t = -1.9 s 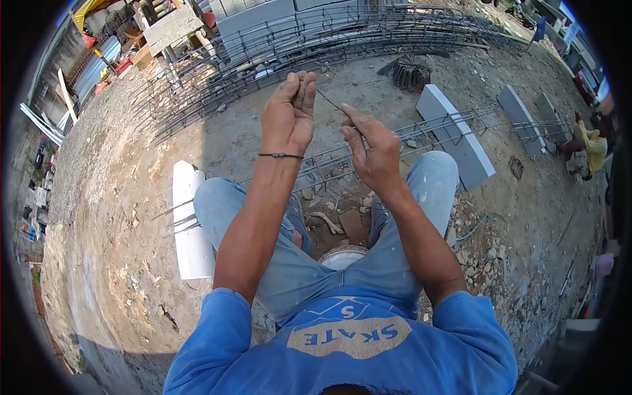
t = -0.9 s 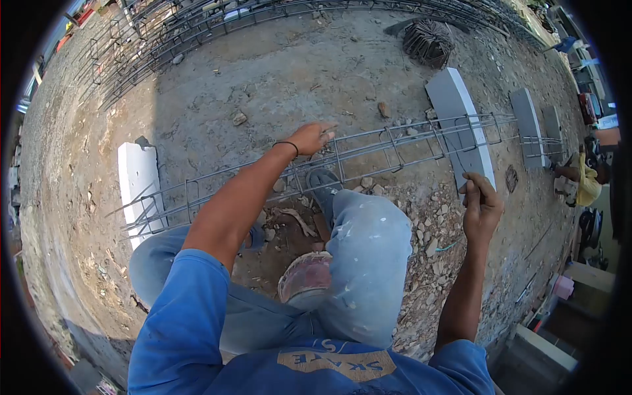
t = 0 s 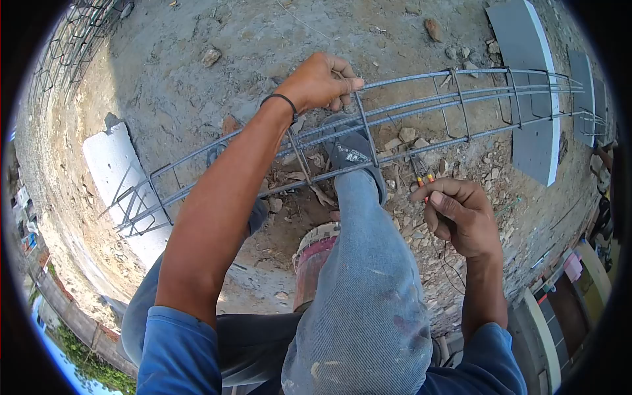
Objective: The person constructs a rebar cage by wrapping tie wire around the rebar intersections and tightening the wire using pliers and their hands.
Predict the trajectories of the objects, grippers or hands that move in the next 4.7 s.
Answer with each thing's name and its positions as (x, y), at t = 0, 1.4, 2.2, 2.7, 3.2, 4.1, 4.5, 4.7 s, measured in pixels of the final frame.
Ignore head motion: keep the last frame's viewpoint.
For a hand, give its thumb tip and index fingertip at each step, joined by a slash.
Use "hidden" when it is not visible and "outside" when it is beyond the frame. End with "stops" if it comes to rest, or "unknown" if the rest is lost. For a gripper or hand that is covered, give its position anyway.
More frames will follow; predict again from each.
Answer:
long thin tie wire: (444, 252) (441, 189) (465, 189) (496, 77) (362, 22) (353, 33) (357, 30) (357, 27)
left hand: (364, 85)/(353, 89) (354, 71)/(351, 76) (356, 84)/(356, 79) (359, 92)/(355, 89) (355, 84)/(352, 87) stops
right hand: (439, 188)/(427, 189) (371, 95)/(375, 109) (384, 77)/(374, 75) outside/(329, 21) outside (371, 83)/(379, 85) (382, 108)/(382, 103) (384, 101)/(382, 99)

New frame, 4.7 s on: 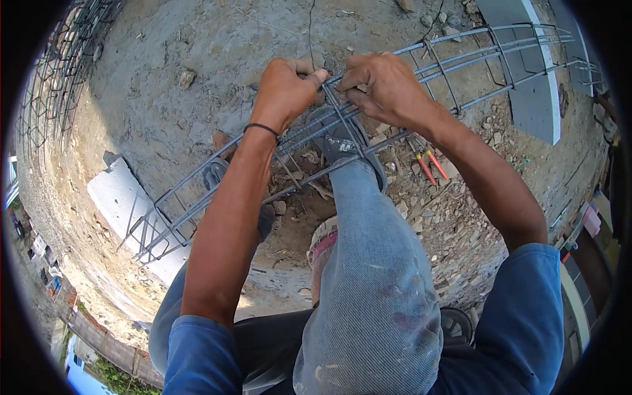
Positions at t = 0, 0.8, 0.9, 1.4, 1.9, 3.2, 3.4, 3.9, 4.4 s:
long thin tie wire: (311, 20) (308, 24) (308, 24) (304, 24) (318, 21) (298, 72) (322, 54) (318, 23) (207, 34)
left hand: (322, 74)/(319, 80) (320, 74)/(318, 78) (321, 75)/(319, 78) (320, 70)/(315, 77) (314, 63)/(317, 64) (288, 101)/(283, 93) (324, 81)/(320, 73) (324, 68)/(312, 81) (307, 60)/(313, 74)
right hand: (354, 91)/(353, 89) (337, 84)/(330, 67) (335, 83)/(328, 66) (325, 71)/(320, 70) (332, 72)/(309, 56) (314, 71)/(298, 75) (304, 65)/(301, 65) (444, 162)/(441, 166) (433, 171)/(436, 163)

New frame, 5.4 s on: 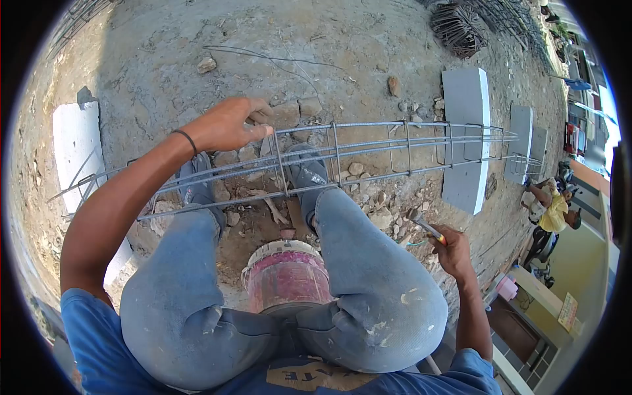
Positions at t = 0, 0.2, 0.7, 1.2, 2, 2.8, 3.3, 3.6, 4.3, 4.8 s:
pliers with red and yellow handles: (428, 228) (414, 127) (344, 87) (332, 88) (359, 119) (294, 94) (335, 100) (319, 95) (298, 98) (329, 109)
long thin tie wire: (262, 57) (262, 57) (262, 57) (264, 54) hidden hidden (325, 144) (320, 116) (224, 58) (298, 154)
left hand: (270, 133)/(269, 115) (237, 155)/(238, 133) (226, 143)/(231, 136) (226, 143)/(231, 136) (226, 144)/(230, 137) (225, 147)/(228, 138) (225, 149)/(227, 139) stops
right hand: (432, 241)/(428, 229) (453, 132)/(430, 111) (372, 64)/(348, 66) (354, 60)/(340, 61) (391, 128)/(403, 121) (329, 70)/(312, 58) (383, 97)/(381, 74) (358, 80)/(349, 60) (344, 81)/(323, 65) (365, 106)/(396, 102)

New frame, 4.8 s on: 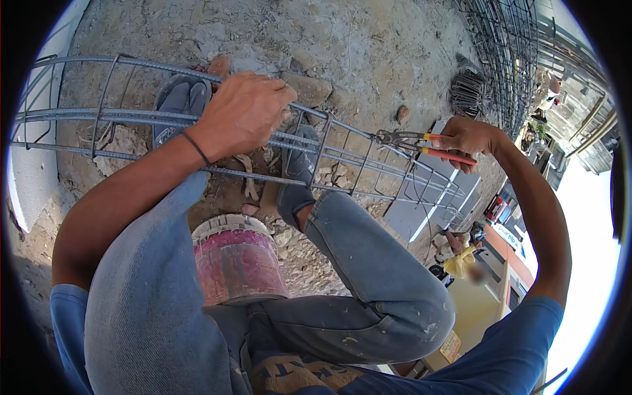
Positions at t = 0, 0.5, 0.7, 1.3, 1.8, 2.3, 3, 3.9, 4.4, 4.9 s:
pliers with red and yellow handles: (420, 144) (413, 148) (417, 165) (417, 165) (408, 173) (486, 193) (353, 283) (490, 301) (403, 192) (386, 200)
long thin tie wire: (427, 193) (427, 22) (430, 58) (416, 204) (406, 211) (487, 240) (479, 364) (501, 277) (474, 258) (457, 341)
left hand: (283, 114)/(286, 98) (284, 115)/(283, 101) (281, 115)/(280, 103) (280, 114)/(282, 101) (282, 115)/(285, 99) (456, 231)/(451, 184) (444, 390)/(431, 349) (498, 307)/(480, 284) (473, 279)/(456, 260) (486, 351)/(476, 347)
right hand: (435, 154)/(452, 163) (430, 160)/(439, 156) (426, 164)/(435, 188) (429, 163)/(429, 189) (414, 188)/(412, 185) (482, 241)/(479, 232) (368, 321)/(360, 274) (465, 332)/(490, 305) (393, 212)/(409, 205) (438, 332)/(417, 327)

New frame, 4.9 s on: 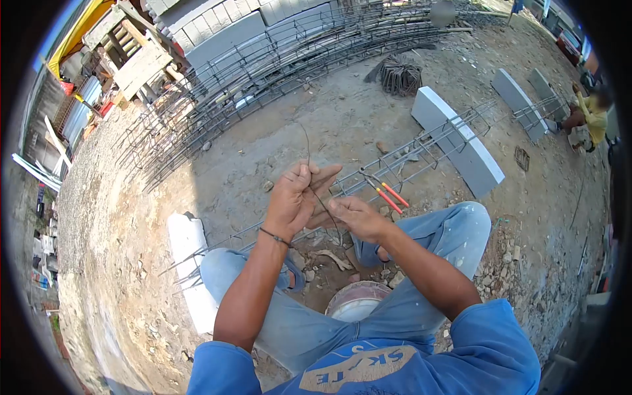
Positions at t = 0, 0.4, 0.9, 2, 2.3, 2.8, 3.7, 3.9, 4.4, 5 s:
long thin tie wire: (313, 188) (314, 182) (309, 201) (292, 208) (281, 211) (287, 197) (315, 176) (306, 169) (331, 194) (328, 180)
left hand: (305, 166)/(316, 172) (314, 151)/(318, 146) (263, 151)/(276, 152) (233, 166)/(240, 152) (222, 164)/(226, 152) (267, 166)/(268, 159) (304, 216)/(308, 214) (300, 208)/(304, 209) (302, 202)/(299, 194) (303, 204)/(307, 194)
right hand: (327, 198)/(314, 210) (335, 208)/(327, 210) (349, 221)/(349, 221) (331, 231)/(322, 241) (323, 233)/(315, 245) (326, 221)/(320, 225) (309, 168)/(308, 168) (303, 160)/(305, 160) (283, 166)/(283, 172) (301, 172)/(304, 175)

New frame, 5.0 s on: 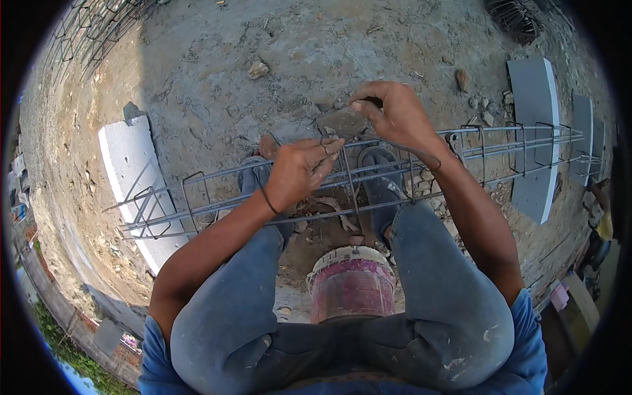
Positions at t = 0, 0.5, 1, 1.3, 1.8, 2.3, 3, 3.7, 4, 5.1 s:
long thin tie wire: (405, 148) (422, 193) (418, 247) (383, 245) (432, 130) (430, 89) (429, 68) (432, 60) (432, 58) (417, 49)
left hand: (331, 164)/(344, 148) (316, 173)/(332, 168) (325, 163)/(335, 158) (332, 161)/(338, 147) (336, 156)/(344, 145) (342, 149)/(342, 141) (343, 147)/(344, 140) (343, 147)/(342, 142) (342, 147)/(342, 142) (338, 141)/(334, 138)
right hand: (354, 105)/(355, 110) (338, 135)/(341, 135) (319, 130)/(327, 131) (334, 128)/(342, 127) (336, 120)/(342, 126) (370, 151)/(369, 141) (358, 166)/(361, 146) (355, 166)/(354, 154) (354, 166)/(354, 156) (358, 140)/(346, 135)

